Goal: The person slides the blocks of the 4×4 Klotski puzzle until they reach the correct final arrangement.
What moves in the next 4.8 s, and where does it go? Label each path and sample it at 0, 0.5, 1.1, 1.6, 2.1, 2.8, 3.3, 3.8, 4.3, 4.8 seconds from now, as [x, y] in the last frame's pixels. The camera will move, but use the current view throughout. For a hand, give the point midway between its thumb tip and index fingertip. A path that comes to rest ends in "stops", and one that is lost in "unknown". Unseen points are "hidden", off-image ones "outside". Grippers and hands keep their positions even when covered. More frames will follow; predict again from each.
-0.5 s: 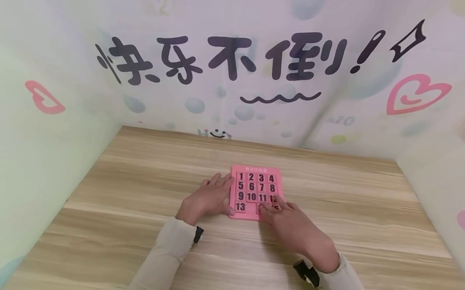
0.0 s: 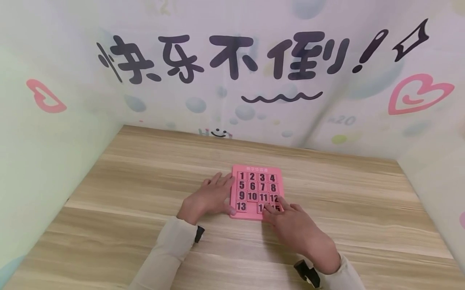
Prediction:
pink number 14 tile: [263, 209] [262, 208] [258, 208] [255, 208] [252, 208] stops
right hand: [265, 218] [266, 218] [263, 218] [258, 217] [251, 221] [250, 222] [259, 216] [275, 223] [273, 224] [269, 224]

